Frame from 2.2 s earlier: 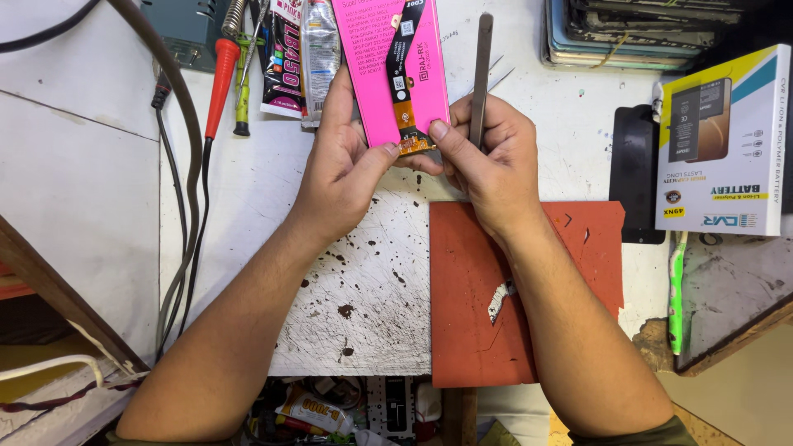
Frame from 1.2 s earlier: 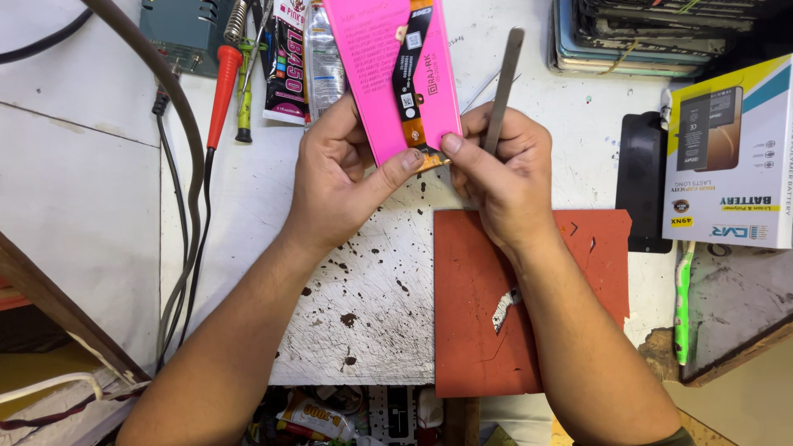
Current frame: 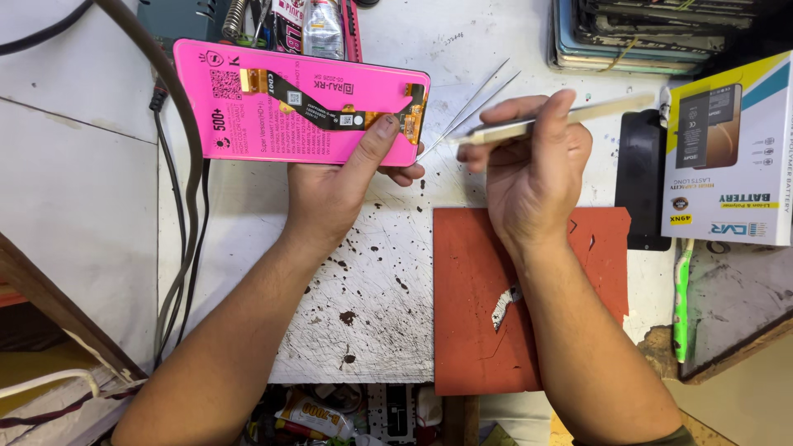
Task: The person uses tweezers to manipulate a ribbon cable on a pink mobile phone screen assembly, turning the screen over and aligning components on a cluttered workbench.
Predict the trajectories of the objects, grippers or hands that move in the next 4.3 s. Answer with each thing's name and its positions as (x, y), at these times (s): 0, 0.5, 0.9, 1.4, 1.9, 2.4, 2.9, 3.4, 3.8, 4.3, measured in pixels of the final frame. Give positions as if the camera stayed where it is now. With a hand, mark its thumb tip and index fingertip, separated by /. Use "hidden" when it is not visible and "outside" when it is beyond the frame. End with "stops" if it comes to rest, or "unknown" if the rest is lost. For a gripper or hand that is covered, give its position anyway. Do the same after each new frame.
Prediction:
long curved metal tweezers: (551, 120) (537, 139) (537, 139) (529, 144) (525, 147) (525, 146) (528, 145) (526, 147) (526, 145) (534, 143)
right hand: (565, 104)/(498, 133) (473, 129)/(480, 121) (470, 129)/(475, 118) (465, 133)/(468, 120) (465, 133)/(464, 122) (465, 132)/(465, 122) (465, 132)/(465, 125) (465, 132)/(463, 123) (464, 133)/(460, 126) (472, 129)/(469, 120)

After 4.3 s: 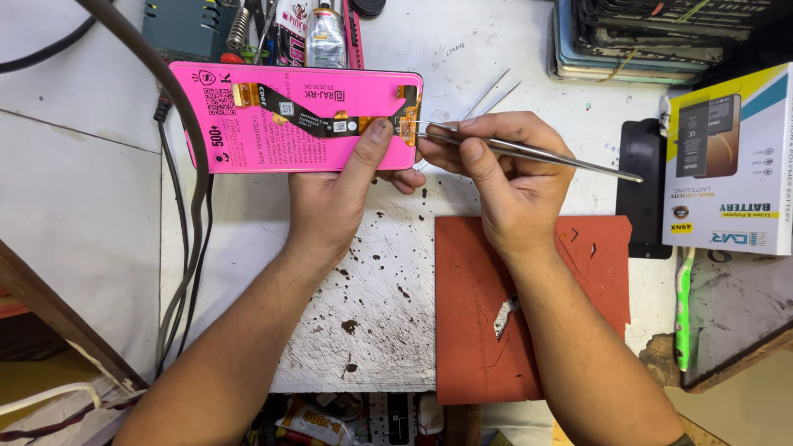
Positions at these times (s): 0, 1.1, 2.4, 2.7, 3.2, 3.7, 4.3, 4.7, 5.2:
long curved metal tweezers: (530, 152) (524, 158) (510, 162) (513, 160) (518, 161) (513, 167) (517, 163) stops
left hand: (378, 125)/(398, 116) (376, 126)/(392, 121) (403, 157)/(400, 145) stops
right hand: (469, 139)/(466, 130) (460, 144)/(458, 135) (456, 151)/(453, 139) (458, 151)/(452, 140) (461, 150)/(456, 138) (454, 153)/(451, 141) (460, 149)/(456, 137) stops

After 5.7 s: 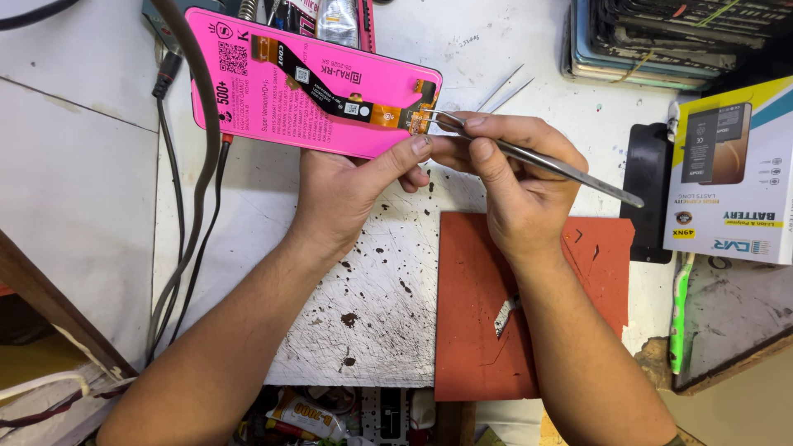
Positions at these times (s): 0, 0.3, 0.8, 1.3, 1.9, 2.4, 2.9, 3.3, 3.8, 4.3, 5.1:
pink phone screen assembly with ribbon cable: (312, 90) (309, 87) (311, 87) (310, 87) (312, 90) (328, 100) (345, 86) (353, 85) (338, 98) (331, 98) (308, 128)
long curved metal tweezers: (535, 159) (533, 156) (537, 155) (538, 158) (545, 154) (583, 122) (515, 101) (512, 89) (493, 103) (489, 102) (590, 106)
left hand: (420, 144)/(418, 134) (419, 143)/(416, 132) (419, 143)/(416, 133) (417, 143)/(417, 134) (419, 145)/(415, 134) (418, 144)/(420, 141) (423, 129)/(437, 138) (425, 123)/(437, 119) (426, 126)/(435, 115) (420, 122)/(426, 114) (399, 120)/(399, 100)
right hand: (478, 140)/(472, 128) (475, 141)/(470, 129) (477, 140)/(473, 128) (476, 140)/(473, 127) (486, 138)/(476, 128) (557, 109)/(518, 133) (465, 127)/(466, 124) (462, 133)/(467, 129) (443, 140)/(453, 142) (441, 138)/(450, 140) (543, 103)/(510, 115)

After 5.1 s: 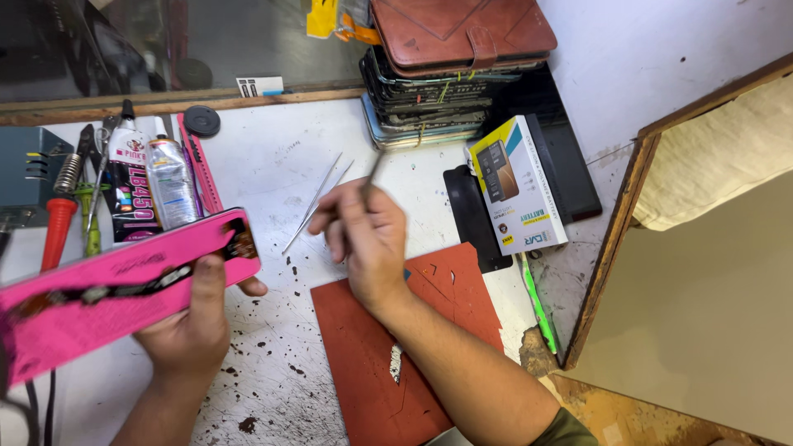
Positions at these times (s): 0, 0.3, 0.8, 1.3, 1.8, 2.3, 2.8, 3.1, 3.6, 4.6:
pink phone screen assembly with ribbon cable: (130, 291) (144, 267) (296, 223) (265, 305) (253, 304) (248, 304) (244, 308) stops
long curved metal tweezers: (368, 192) (339, 200) (408, 164) (308, 208) (377, 191) (343, 221) (337, 231) stops
left hand: (220, 252)/(217, 235) (230, 255)/(235, 245) (156, 250)/(201, 224) (263, 266)/(269, 244) (248, 260)/(252, 248) (245, 257)/(241, 250) (245, 261)/(241, 253) stops
right hand: (332, 202)/(317, 214) (310, 220)/(307, 219) (356, 183)/(355, 190) (280, 239)/(284, 244) (394, 172)/(354, 207) (302, 228)/(307, 217) (293, 242)/(297, 230) stops

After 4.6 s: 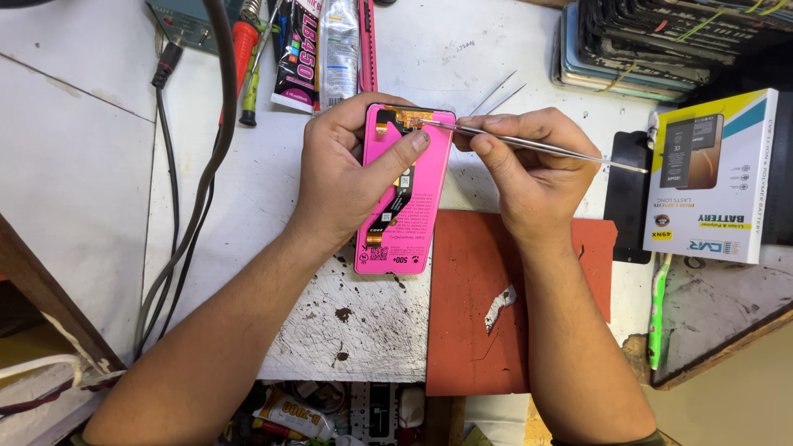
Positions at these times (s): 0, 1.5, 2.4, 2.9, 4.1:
pink phone screen assembly with ribbon cable: (404, 190) (414, 182) (414, 179) (410, 196) (408, 227)
long curved metal tweezers: (535, 145) (588, 114) (532, 137) (542, 118) (493, 122)
left hand: (425, 138)/(419, 127) (399, 149)/(415, 88) (398, 140)/(406, 81) (414, 131)/(419, 110) (431, 150)/(428, 85)
right hand: (480, 138)/(493, 130) (569, 95)/(549, 114) (472, 131)/(481, 117) (496, 110)/(498, 103) (460, 140)/(459, 136)

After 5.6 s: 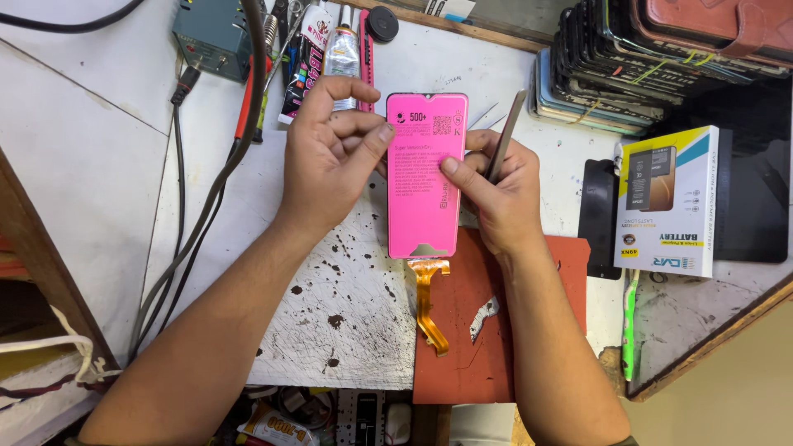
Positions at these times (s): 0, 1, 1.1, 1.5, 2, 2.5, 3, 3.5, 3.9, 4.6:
pink phone screen assembly with ribbon cable: (425, 175) (423, 188) (429, 185) (432, 186) (433, 188) (432, 188) (428, 189) (427, 191) (426, 193) (431, 120)
left hand: (390, 130)/(373, 95) (361, 109)/(370, 97) (360, 109)/(364, 93) (362, 122)/(367, 114) (328, 144)/(337, 145) (331, 148)/(338, 148) (336, 146)/(339, 145) (334, 143)/(338, 141) (332, 140)/(337, 138) (416, 166)/(426, 150)
right hand: (445, 162)/(448, 150) (442, 171)/(441, 163) (447, 167)/(447, 159) (451, 166)/(453, 160) (451, 168)/(452, 159) (450, 168)/(451, 159) (445, 169)/(446, 160) (444, 171)/(445, 164) (443, 172)/(444, 165) (479, 149)/(467, 161)

